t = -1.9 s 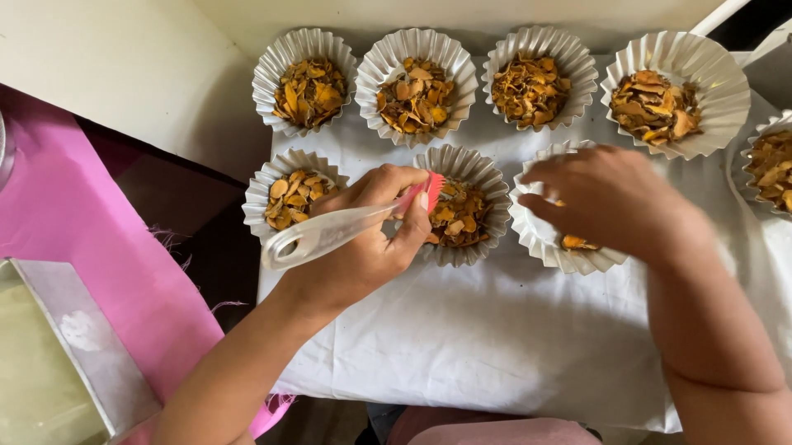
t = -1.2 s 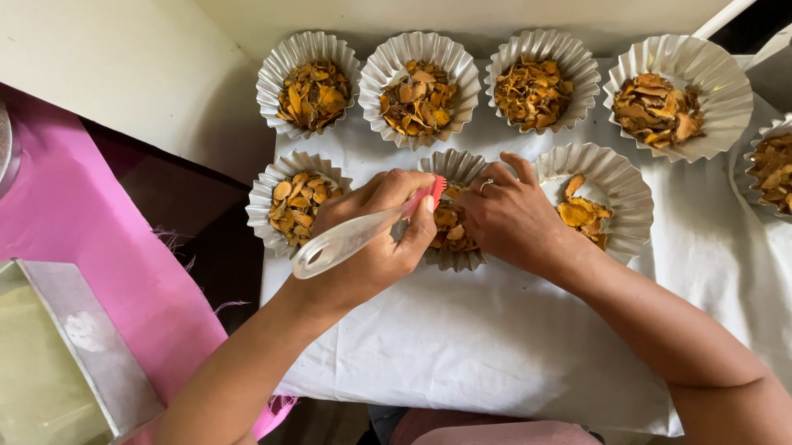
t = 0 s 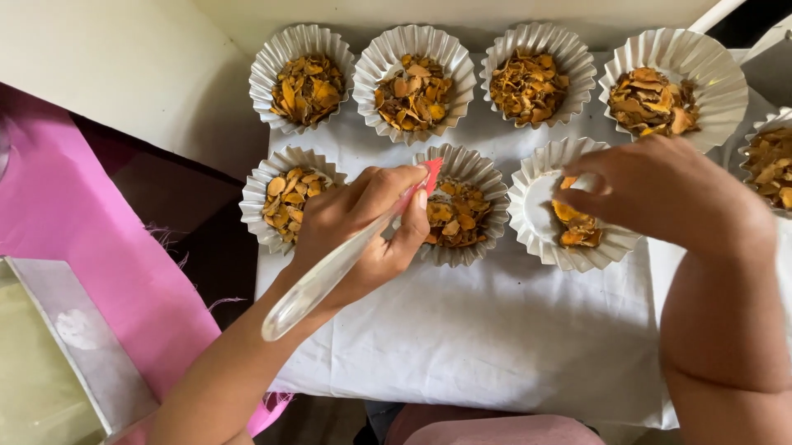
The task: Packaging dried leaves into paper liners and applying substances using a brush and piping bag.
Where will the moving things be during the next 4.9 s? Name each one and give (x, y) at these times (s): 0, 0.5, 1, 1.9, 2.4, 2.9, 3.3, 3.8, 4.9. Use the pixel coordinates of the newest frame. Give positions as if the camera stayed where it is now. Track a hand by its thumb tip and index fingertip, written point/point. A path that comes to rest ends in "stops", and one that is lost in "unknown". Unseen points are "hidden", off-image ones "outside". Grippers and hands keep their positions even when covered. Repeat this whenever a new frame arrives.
red silicone brush with clear handle: (359, 241) (362, 238) (355, 248) (371, 231) (374, 238) (363, 256) (373, 271) (354, 238) (354, 242)
left hand: (418, 192)/(419, 179) (414, 187)/(417, 176) (421, 197)/(424, 182) (415, 183)/(419, 175) (413, 186)/(418, 176) (424, 197)/(427, 182) (437, 204)/(437, 191) (407, 184)/(407, 173) (426, 205)/(429, 186)
right hand: (564, 198)/(561, 181) (447, 220)/(448, 214) (457, 212)/(451, 205) (562, 207)/(562, 210) (446, 236)/(471, 223) (462, 197)/(457, 192) (474, 179)/(461, 186) (559, 212)/(564, 212) (466, 208)/(447, 168)

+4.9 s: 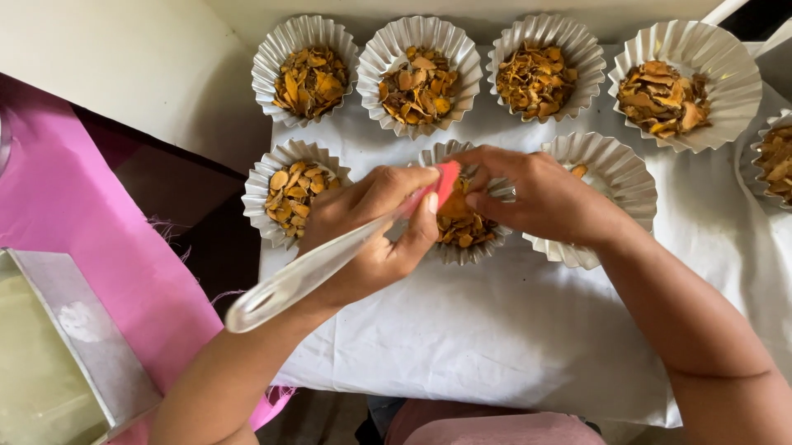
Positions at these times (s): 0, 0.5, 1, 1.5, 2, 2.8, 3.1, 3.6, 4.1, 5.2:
red silicone brush with clear handle: (356, 237) (360, 255) (377, 222) (382, 228) (391, 224) (383, 227) (388, 233) (373, 251) (363, 234) (391, 200)
dried orange slice: (455, 200) (486, 193) hidden hidden hidden hidden hidden hidden hidden hidden
left hand: (429, 200)/(432, 181) (440, 210)/(442, 196) (412, 175)/(418, 167) (413, 177)/(417, 169) (431, 203)/(439, 194) (419, 185)/(425, 182) (417, 186)/(424, 180) (442, 204)/(440, 180) (431, 204)/(432, 183) (422, 205)/(419, 203)
right hand: (469, 203)/(450, 163) (483, 191)/(480, 165) (581, 191)/(583, 171) (475, 220)/(476, 206) (477, 194)/(464, 196) (528, 203)/(536, 193) (469, 199)/(467, 200) (466, 182)/(462, 179) (462, 182)/(462, 172) (472, 210)/(471, 212)

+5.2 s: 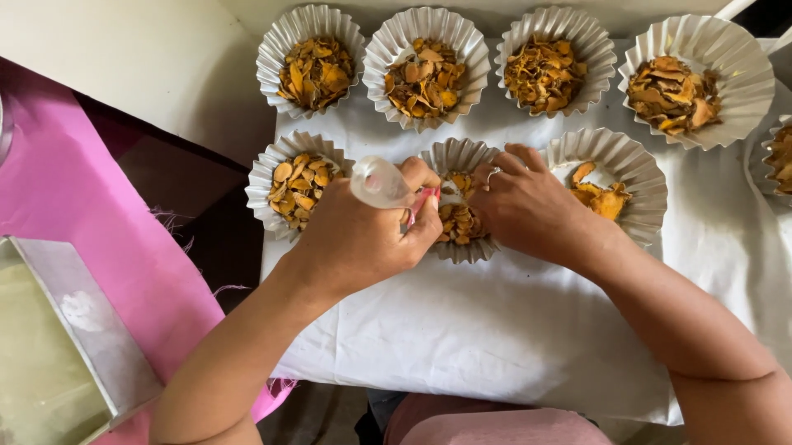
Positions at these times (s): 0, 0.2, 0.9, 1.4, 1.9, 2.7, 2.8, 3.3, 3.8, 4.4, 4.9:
red silicone brush with clear handle: (398, 192) (383, 232) (400, 222) (385, 215) (391, 215) (397, 217) (396, 219) (382, 221) (406, 218) (394, 220) (384, 233)
fluted metal cup of dried slices: (460, 200) (460, 200) (460, 200) (460, 200) (460, 200) (464, 214) stops
left hand: (430, 197)/(427, 194) (456, 210)/(464, 192) (425, 192)/(430, 191) (419, 185)/(422, 186) (418, 185)/(416, 189) (416, 186)/(416, 189) (416, 185)/(416, 189) (431, 193)/(434, 188) (443, 205)/(448, 197) (436, 198)/(441, 195) (433, 196)/(438, 194)
right hand: (477, 204)/(477, 207) (480, 198)/(474, 189) (506, 223)/(490, 221) (520, 208)/(524, 180) (496, 207)/(471, 199) (494, 230)/(505, 219) (493, 220)/(491, 221) (477, 201)/(477, 199) (487, 172)/(487, 178) (591, 206)/(597, 211) (468, 246)/(468, 229)

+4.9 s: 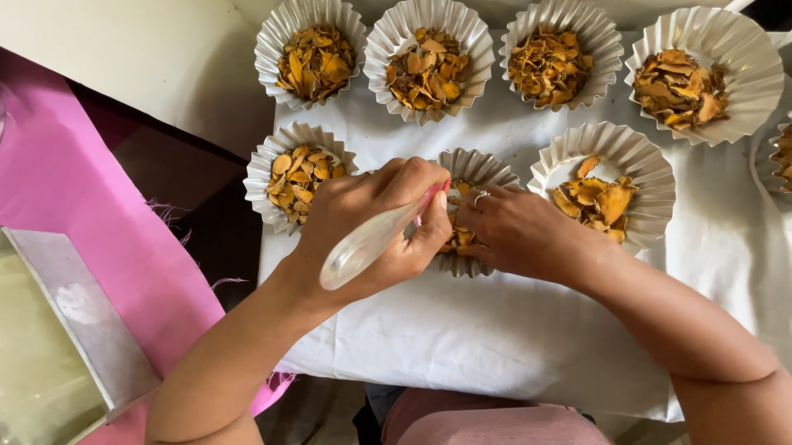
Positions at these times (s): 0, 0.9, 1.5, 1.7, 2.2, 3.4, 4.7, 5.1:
red silicone brush with clear handle: (384, 227) (419, 213) (386, 220) (384, 217) (383, 221) (373, 239) (387, 253) (386, 254)
dried orange slice: hidden (498, 192) (527, 200) hidden hidden hidden hidden hidden
left hand: (434, 191)/(439, 188) (452, 213)/(453, 208) (439, 205)/(443, 200) (440, 204)/(442, 197) (437, 199)/(439, 198) (431, 197)/(441, 193) (456, 217)/(459, 210) (456, 211)/(461, 200)
right hand: (468, 242)/(469, 225) (506, 191)/(501, 194) (551, 203)/(540, 203) (583, 201)/(610, 200) (475, 203)/(482, 198) (581, 191)/(586, 200) (487, 198)/(474, 200) (479, 207)/(473, 213)

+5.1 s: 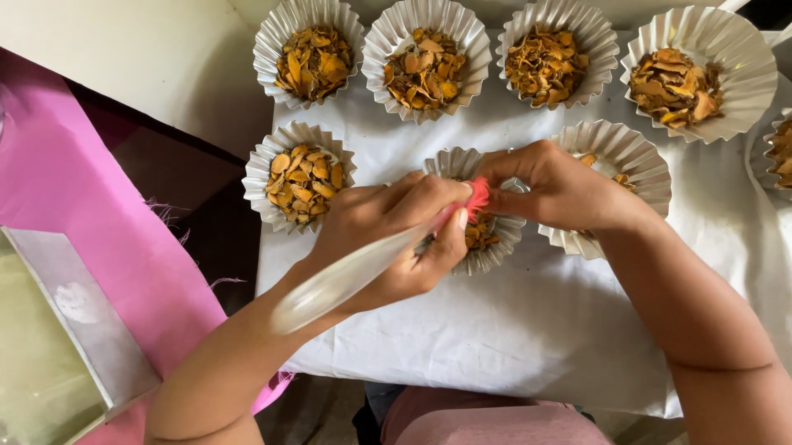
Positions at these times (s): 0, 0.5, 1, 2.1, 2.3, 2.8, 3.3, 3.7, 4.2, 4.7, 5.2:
red silicone brush with clear handle: (384, 251) (400, 216) (404, 219) (350, 272) (374, 232) (367, 232) (369, 244) (343, 257) (344, 293) (351, 264) (354, 263)
left hand: (453, 208)/(458, 197) (428, 188)/(428, 193) (426, 188)/(426, 192) (448, 209)/(447, 200) (429, 194)/(435, 188) (430, 192)/(436, 189) (432, 192)/(437, 190) (435, 203)/(442, 192) (455, 211)/(453, 200) (435, 193)/(436, 183) (436, 194)/(439, 183)
right hand: (476, 205)/(470, 211) (586, 205)/(598, 202) (467, 218)/(470, 205) (486, 209)/(468, 198) (509, 214)/(489, 200) (542, 211)/(549, 178) (475, 223)/(482, 233) (479, 226)/(474, 218) (493, 190)/(487, 188) (562, 208)/(559, 198) (492, 218)/(486, 184)

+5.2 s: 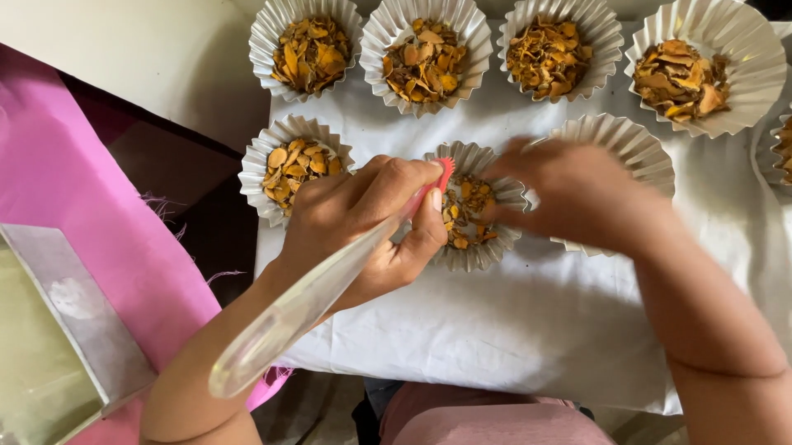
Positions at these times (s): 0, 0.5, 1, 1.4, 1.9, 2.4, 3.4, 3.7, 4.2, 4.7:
red silicone brush with clear handle: (346, 260) (353, 266) (356, 249) (412, 224) (367, 235) (367, 234) (378, 238) (368, 251) (425, 245) (414, 232)
dried orange slice: hidden hidden (459, 209) (482, 194) (500, 190) hidden hidden hidden hidden hidden
left hand: (430, 189)/(434, 177) (429, 188)/(433, 175) (434, 199)/(441, 191) (438, 202)/(444, 196) (429, 196)/(436, 185) (424, 193)/(432, 189) (429, 194)/(431, 194) (449, 215)/(457, 203) (443, 211)/(448, 216) (430, 200)/(427, 203)
right hand: (490, 213)/(484, 178) (442, 217)/(452, 208) (468, 215)/(474, 216) (490, 199)/(480, 209) (529, 206)/(512, 206) (547, 186)/(568, 187) (458, 213)/(473, 217) (479, 213)/(461, 205) (490, 222)/(460, 211) (599, 200)/(615, 202)

